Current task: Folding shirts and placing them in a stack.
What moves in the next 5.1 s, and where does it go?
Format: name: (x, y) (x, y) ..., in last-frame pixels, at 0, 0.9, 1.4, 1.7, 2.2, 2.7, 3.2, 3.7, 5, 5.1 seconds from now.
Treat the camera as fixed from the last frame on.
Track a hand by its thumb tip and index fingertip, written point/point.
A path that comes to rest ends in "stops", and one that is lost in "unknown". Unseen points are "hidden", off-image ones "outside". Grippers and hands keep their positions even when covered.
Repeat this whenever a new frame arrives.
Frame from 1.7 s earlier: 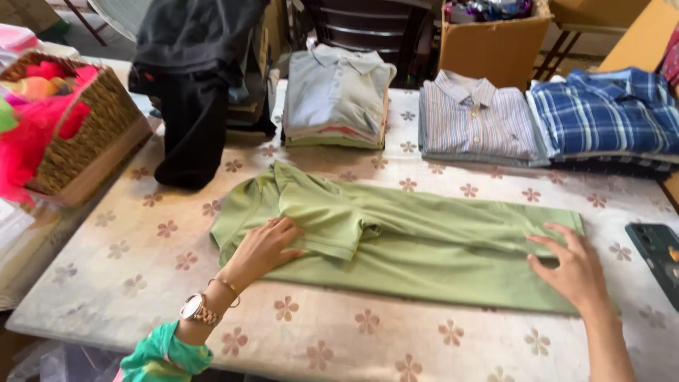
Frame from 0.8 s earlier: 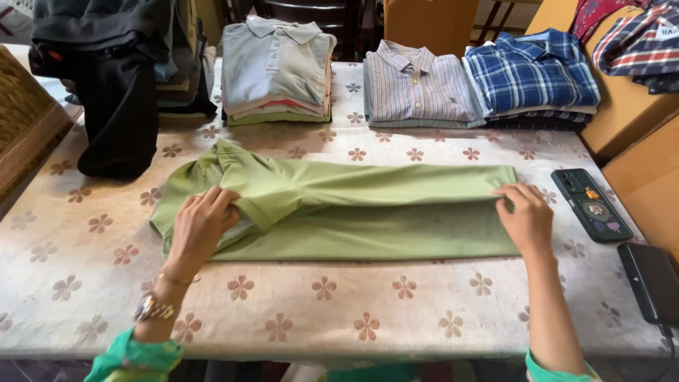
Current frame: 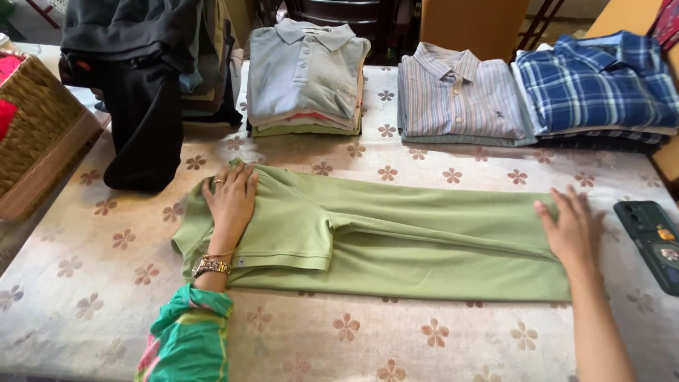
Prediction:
light green polo shirt: (377, 236) (377, 236) (377, 236) (377, 236) (377, 236) (377, 236) (377, 236) (357, 243) (334, 240) (335, 241)
left hand: (254, 178)/(248, 167) (229, 165)/(227, 156) outside outside outside outside (472, 331)/(481, 322) (561, 274)/(566, 258) (410, 246)/(391, 211) (401, 250)/(387, 211)
right hand: (538, 204)/(552, 190) (514, 218)/(534, 195) (525, 218)/(541, 196) (524, 218)/(541, 196) (524, 221)/(543, 199) (524, 221)/(541, 198) (566, 219)/(596, 210) (563, 217)/(572, 220) (399, 204)/(392, 191) (408, 191)/(402, 180)

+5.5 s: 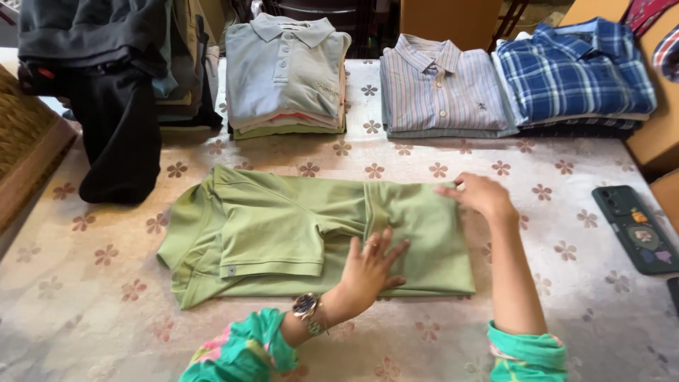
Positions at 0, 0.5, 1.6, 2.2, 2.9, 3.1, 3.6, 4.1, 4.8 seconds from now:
light green polo shirt: (324, 236) (323, 245) (335, 247) (297, 229) (312, 221) (327, 219) (376, 213) (388, 241) (382, 224)
left hand: (403, 280)/(405, 234) (432, 274)/(417, 221) (417, 292)/(411, 256) (229, 288)/(200, 265) (252, 246)/(236, 239) (254, 253)/(271, 247) (357, 188)/(338, 158) (326, 187)/(311, 185) (315, 136)/(291, 116)
right hand: (434, 192)/(459, 182) (438, 200)/(457, 195) (427, 185)/(424, 163) (280, 247)/(281, 210) (283, 247)/(263, 221) (300, 227)/(287, 208) (415, 161)/(415, 161) (422, 189)/(427, 171) (440, 156)/(465, 127)

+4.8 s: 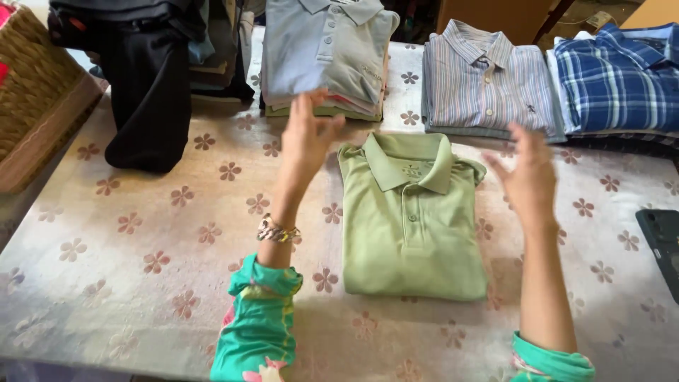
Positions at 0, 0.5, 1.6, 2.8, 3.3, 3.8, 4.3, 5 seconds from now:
light green polo shirt: (413, 221) (413, 221) (397, 246) (406, 252) (405, 250) (405, 250) (413, 248) (405, 245)
left hand: (348, 124)/(324, 98) (358, 307)/(370, 277) (455, 365)/(480, 311) (345, 171)/(340, 160) (379, 182)/(356, 152) (411, 262)/(406, 214) (352, 253)/(329, 229) (372, 234)/(354, 191)
right hand: (479, 159)/(510, 130) (441, 316)/(438, 264) (481, 206)/(478, 188) (464, 189)/(464, 188) (429, 185)/(442, 157) (529, 198)/(524, 179) (468, 238)/(475, 241) (438, 237)/(453, 203)

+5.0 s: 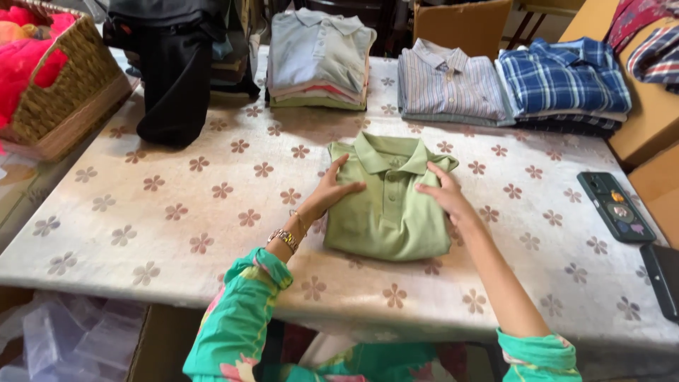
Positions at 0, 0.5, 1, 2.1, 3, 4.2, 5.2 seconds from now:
light green polo shirt: (389, 199) (349, 72) (323, 30) (317, 17) (322, 28) stops
left hand: (362, 185)/(347, 156) (320, 47)/(304, 9) (305, 19)/(299, 1) (284, 45)/(284, 37) (308, 47)/(302, 24) (402, 178)/(404, 151) (404, 177)/(403, 150)
right hand: (415, 186)/(427, 164) (388, 56)/(400, 23) (351, 14)/(363, 10) (346, 43)/(343, 38) (307, 45)/(323, 21) (395, 193)/(392, 172) unknown

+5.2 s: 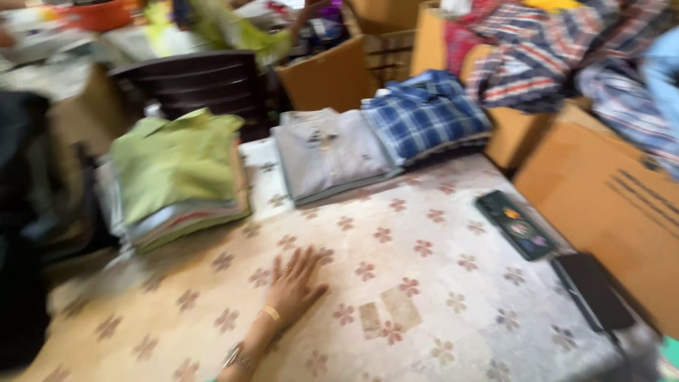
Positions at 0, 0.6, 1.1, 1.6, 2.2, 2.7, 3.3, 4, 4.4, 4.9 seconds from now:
light green polo shirt: (177, 164) (177, 164) (177, 164) (177, 164) (177, 164) (177, 164) (189, 148) (204, 147) (205, 151) (198, 147)
black polo shirt with white lettering: hidden (540, 193) (394, 271) (93, 332) (122, 298) (310, 285) stops
left hand: (324, 286)/(314, 252) (330, 267)/(325, 244) (237, 244)/(232, 251) outside outside (69, 306)/(53, 318) (162, 136)/(169, 132) (149, 106)/(147, 102) (154, 118)/(147, 117) (144, 100)/(128, 100)

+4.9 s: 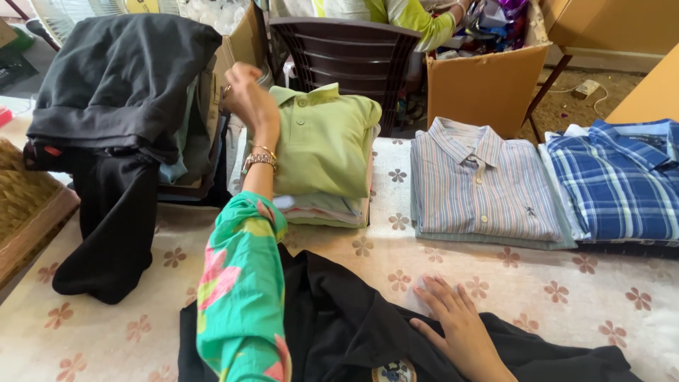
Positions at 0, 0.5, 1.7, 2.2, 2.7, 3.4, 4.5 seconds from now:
light green polo shirt: (318, 140) (303, 136) stops
black polo shirt with white lettering: (387, 345) (387, 345) (387, 345) (394, 368) outside outside outside
left hand: (285, 77)/(269, 73) (339, 120)/(319, 97) outside outside outside outside (302, 341)/(292, 297)
right hand: (415, 323)/(419, 289) (412, 322)/(418, 289) outside outside outside outside (510, 349)/(529, 325)

